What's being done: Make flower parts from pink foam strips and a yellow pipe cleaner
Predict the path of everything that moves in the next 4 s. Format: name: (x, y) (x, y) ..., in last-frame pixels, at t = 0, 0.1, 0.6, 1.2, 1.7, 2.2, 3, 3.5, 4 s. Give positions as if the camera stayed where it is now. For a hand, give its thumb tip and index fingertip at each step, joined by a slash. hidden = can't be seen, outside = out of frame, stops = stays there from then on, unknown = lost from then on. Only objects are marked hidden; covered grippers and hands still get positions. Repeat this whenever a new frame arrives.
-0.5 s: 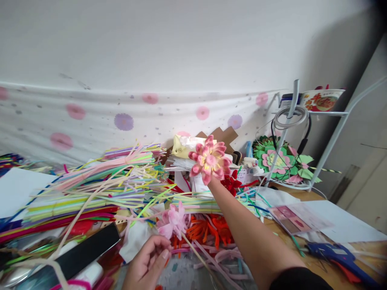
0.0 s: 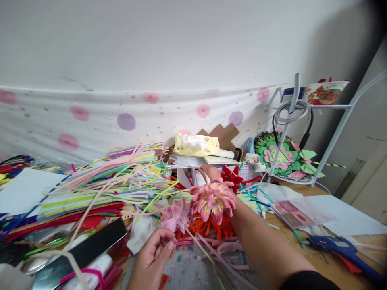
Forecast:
pink and yellow lotus flower: hidden hidden (193, 139) (179, 150) (185, 148) (198, 152) (186, 164) (178, 172) hidden

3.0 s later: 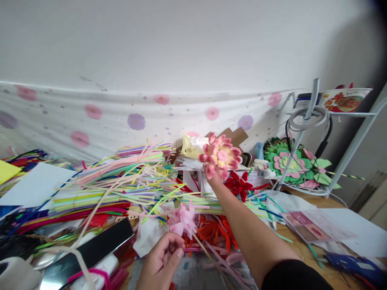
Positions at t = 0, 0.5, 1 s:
pink and yellow lotus flower: (194, 166) (186, 173) hidden

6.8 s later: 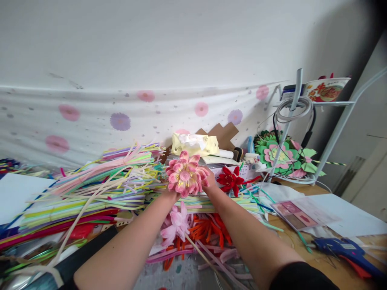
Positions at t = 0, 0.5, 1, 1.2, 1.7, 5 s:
light pink flower on a wooden stick: (177, 224) (177, 224) (177, 224) (177, 222) outside (111, 207)
right hand: (194, 174)/(194, 171) (204, 176)/(202, 169) (211, 256)/(214, 257) (212, 272)/(210, 266) outside outside

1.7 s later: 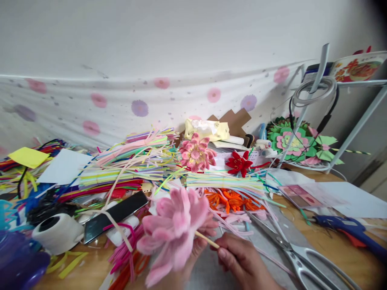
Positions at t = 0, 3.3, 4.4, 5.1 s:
light pink flower on a wooden stick: (174, 232) (140, 174) (204, 191) (200, 205)
left hand: (205, 239)/(211, 222) (157, 170)/(159, 169) (201, 207)/(200, 208) (196, 207)/(195, 207)
right hand: (219, 250)/(218, 263) (218, 245)/(205, 231) (252, 234)/(235, 222) (251, 252)/(240, 257)

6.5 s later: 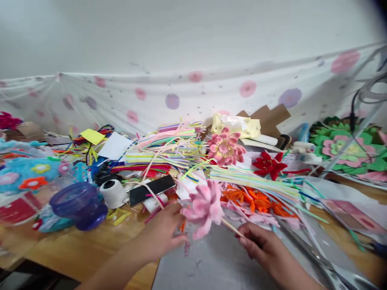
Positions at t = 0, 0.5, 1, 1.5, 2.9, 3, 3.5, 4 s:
light pink flower on a wooden stick: (204, 208) (138, 165) (171, 167) (186, 184) (196, 190) (198, 187) (207, 182) (208, 182)
left hand: (192, 242)/(196, 222) (161, 194)/(162, 199) (166, 197)/(163, 206) (166, 208)/(163, 217) (175, 211)/(174, 222) (180, 212)/(179, 222) (194, 209)/(197, 213) (195, 211)/(195, 216)
right hand: (236, 235)/(238, 245) (177, 231)/(169, 226) (192, 231)/(185, 229) (187, 245)/(189, 244) (189, 244)/(192, 247) (189, 252)/(192, 253) (226, 216)/(224, 217) (221, 212)/(219, 214)

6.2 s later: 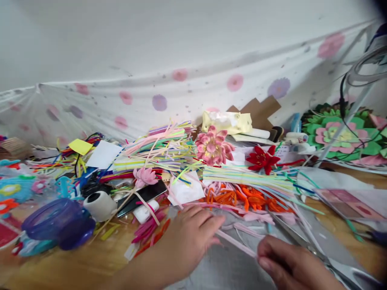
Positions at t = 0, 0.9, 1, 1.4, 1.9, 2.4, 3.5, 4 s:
long pink pipe cleaners: (236, 242) (166, 179) (169, 180) (185, 180) (168, 176) (162, 169) (173, 167) (178, 170)
bundle of pastel pipe cleaners: (248, 179) (248, 179) (248, 179) (248, 179) (248, 179) (248, 179) (259, 160) (268, 175)
left hand: (220, 249)/(231, 232) (178, 186)/(182, 186) (184, 191)/(188, 191) (207, 208)/(214, 208) (188, 194)/(192, 194) (178, 186)/(181, 184) (187, 190)/(186, 190) (187, 190)/(187, 194)
right hand: (255, 261)/(266, 275) (208, 186)/(204, 185) (215, 191)/(211, 190) (218, 218)/(211, 212) (210, 231)/(206, 214) (276, 210)/(261, 203) (264, 168)/(262, 158) (219, 181)/(215, 183)

